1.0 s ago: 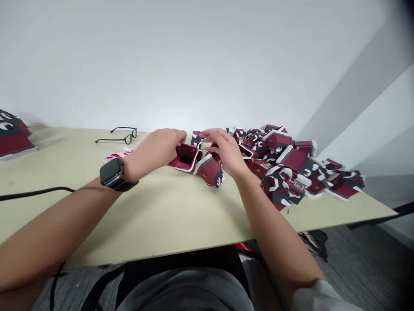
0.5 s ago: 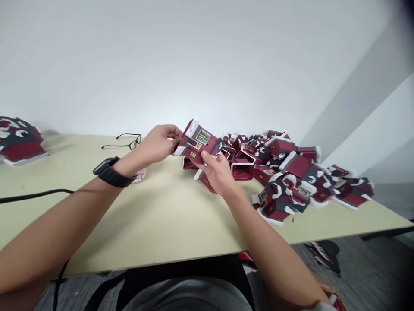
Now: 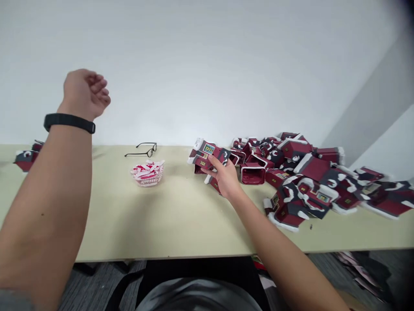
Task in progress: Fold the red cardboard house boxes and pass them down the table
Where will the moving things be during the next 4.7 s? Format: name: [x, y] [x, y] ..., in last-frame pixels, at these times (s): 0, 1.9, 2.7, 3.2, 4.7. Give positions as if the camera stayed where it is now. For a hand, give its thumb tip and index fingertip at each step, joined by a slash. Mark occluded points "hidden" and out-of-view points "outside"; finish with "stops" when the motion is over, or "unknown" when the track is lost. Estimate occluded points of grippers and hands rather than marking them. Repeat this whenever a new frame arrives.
red cardboard house box: [210, 158] [211, 161] [207, 164] [200, 174] [194, 184]
left hand: [109, 76]/[116, 89] [186, 176]/[193, 174] [184, 173]/[186, 171] [189, 173]/[195, 169] [185, 176]/[194, 180]
right hand: [209, 155]/[213, 153] [211, 156]/[223, 151] [207, 160]/[220, 154] [200, 167]/[204, 162] [197, 171]/[197, 173]

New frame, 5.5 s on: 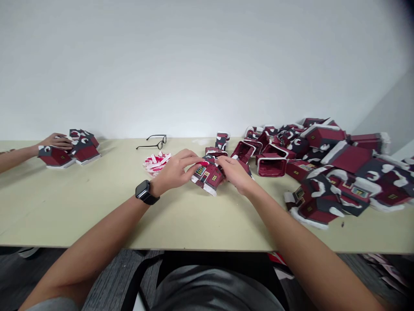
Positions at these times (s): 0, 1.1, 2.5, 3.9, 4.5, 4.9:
red cardboard house box: [208, 175] [210, 176] [211, 177] [205, 174] [207, 177] [193, 189]
red and white paper strip: [204, 164] [209, 170] [210, 169] [201, 170] [201, 174] hidden
left hand: [201, 166]/[207, 163] [200, 170]/[210, 171] [202, 170]/[212, 169] [203, 170]/[207, 159] [206, 174]/[208, 164] [199, 181]/[199, 167]
right hand: [214, 161]/[213, 166] [213, 162]/[211, 166] [215, 163]/[218, 168] [203, 175]/[204, 159] [203, 178]/[202, 163] [197, 185]/[193, 169]

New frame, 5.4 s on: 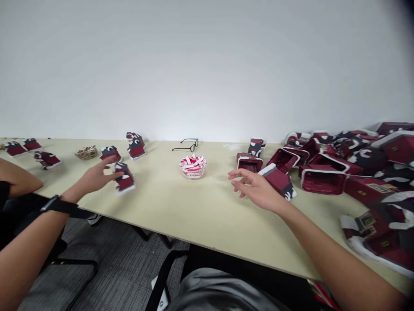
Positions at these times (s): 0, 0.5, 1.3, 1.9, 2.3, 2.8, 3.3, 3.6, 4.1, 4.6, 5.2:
red cardboard house box: [124, 177] [82, 167] [82, 167] [82, 167] [82, 167] [82, 167] hidden hidden hidden hidden hidden
red cardboard house box: [278, 181] [278, 181] [277, 182] [249, 185] [237, 169] [237, 167] [239, 171] [239, 172] [239, 171] [242, 171] [246, 168]
red and white paper strip: hidden hidden hidden hidden hidden hidden hidden hidden [191, 157] [203, 143] [241, 164]
left hand: [126, 170]/[117, 159] [110, 173]/[88, 167] [276, 195]/[282, 182] [242, 192]/[254, 177] [235, 175]/[240, 162] [230, 169]/[236, 159] [197, 143]/[198, 142] [188, 157]/[190, 156] [192, 159]/[193, 156] [205, 145]/[203, 147] [237, 167]/[242, 164]
right hand: [232, 182]/[228, 178] [231, 183]/[229, 181] [290, 152]/[288, 146] [256, 166]/[251, 163] [252, 161]/[246, 161] [243, 176]/[243, 156] [245, 174]/[247, 166] [245, 174]/[247, 166] [242, 176]/[244, 164] [243, 171]/[244, 166] [243, 165]/[244, 168]

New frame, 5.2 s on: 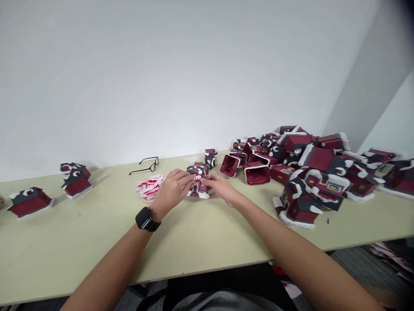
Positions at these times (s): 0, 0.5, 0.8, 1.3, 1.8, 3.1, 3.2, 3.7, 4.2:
red cardboard house box: [199, 182] [198, 184] [198, 185] [198, 187] [199, 191] [1, 224] stops
red and white paper strip: [197, 178] [196, 179] [196, 179] [195, 184] [193, 192] hidden hidden hidden hidden
left hand: [193, 182]/[198, 179] [190, 182]/[197, 179] [188, 180]/[195, 180] [198, 184]/[195, 173] [199, 197]/[195, 179] unknown
right hand: [199, 179]/[202, 181] [199, 180]/[202, 182] [199, 181]/[203, 182] [196, 186]/[199, 177] [197, 195]/[199, 182] [196, 188]/[195, 184] [195, 190]/[193, 186] [196, 201]/[182, 194] [197, 214]/[175, 205]

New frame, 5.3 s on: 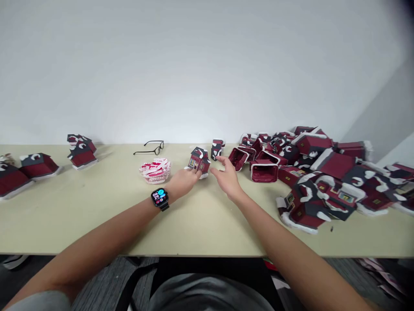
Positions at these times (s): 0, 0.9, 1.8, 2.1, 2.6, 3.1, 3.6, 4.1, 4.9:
red cardboard house box: [199, 162] [199, 172] [199, 173] [199, 171] [196, 173] [197, 172] [196, 173] [197, 169] [197, 175]
red and white paper strip: hidden [162, 164] [179, 164] [186, 168] [190, 166] [195, 166] [196, 167] [194, 164] [193, 173]
left hand: [192, 176]/[197, 176] [163, 163]/[161, 166] [181, 165]/[182, 161] [187, 172]/[188, 167] [189, 167]/[192, 165] [187, 167]/[195, 167] [188, 168]/[196, 170] [195, 165]/[194, 156] [199, 172]/[196, 163]
right hand: [212, 167]/[215, 157] [205, 176]/[208, 161] [202, 176]/[204, 163] [203, 171]/[201, 163] [200, 170]/[197, 167] [201, 169]/[197, 169] [199, 171]/[196, 169] [201, 169]/[197, 160] [197, 174]/[195, 161]

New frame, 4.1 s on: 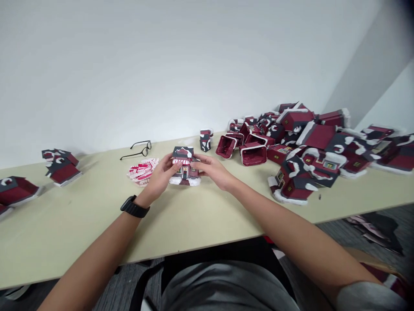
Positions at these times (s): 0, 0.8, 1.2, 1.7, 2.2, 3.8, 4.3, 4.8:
red cardboard house box: [185, 166] [184, 172] [182, 175] [183, 175] [185, 175] outside stops
red cardboard house box: [226, 147] [226, 147] [226, 147] [226, 147] [226, 147] [226, 147] [226, 145] [218, 153]
red and white paper strip: [182, 162] [182, 170] [181, 175] [183, 172] [184, 173] hidden hidden hidden
left hand: [182, 162]/[181, 153] [188, 168]/[185, 160] [189, 170]/[183, 162] [190, 173]/[183, 161] [193, 174]/[183, 163] [43, 208]/[33, 215] [128, 156]/[123, 167] [147, 159]/[150, 166]
right hand: [189, 164]/[184, 157] [186, 171]/[182, 158] [186, 176]/[184, 157] [184, 176]/[184, 155] [185, 177]/[186, 160] [184, 183]/[184, 181] [219, 149]/[215, 143] [216, 152]/[214, 146]

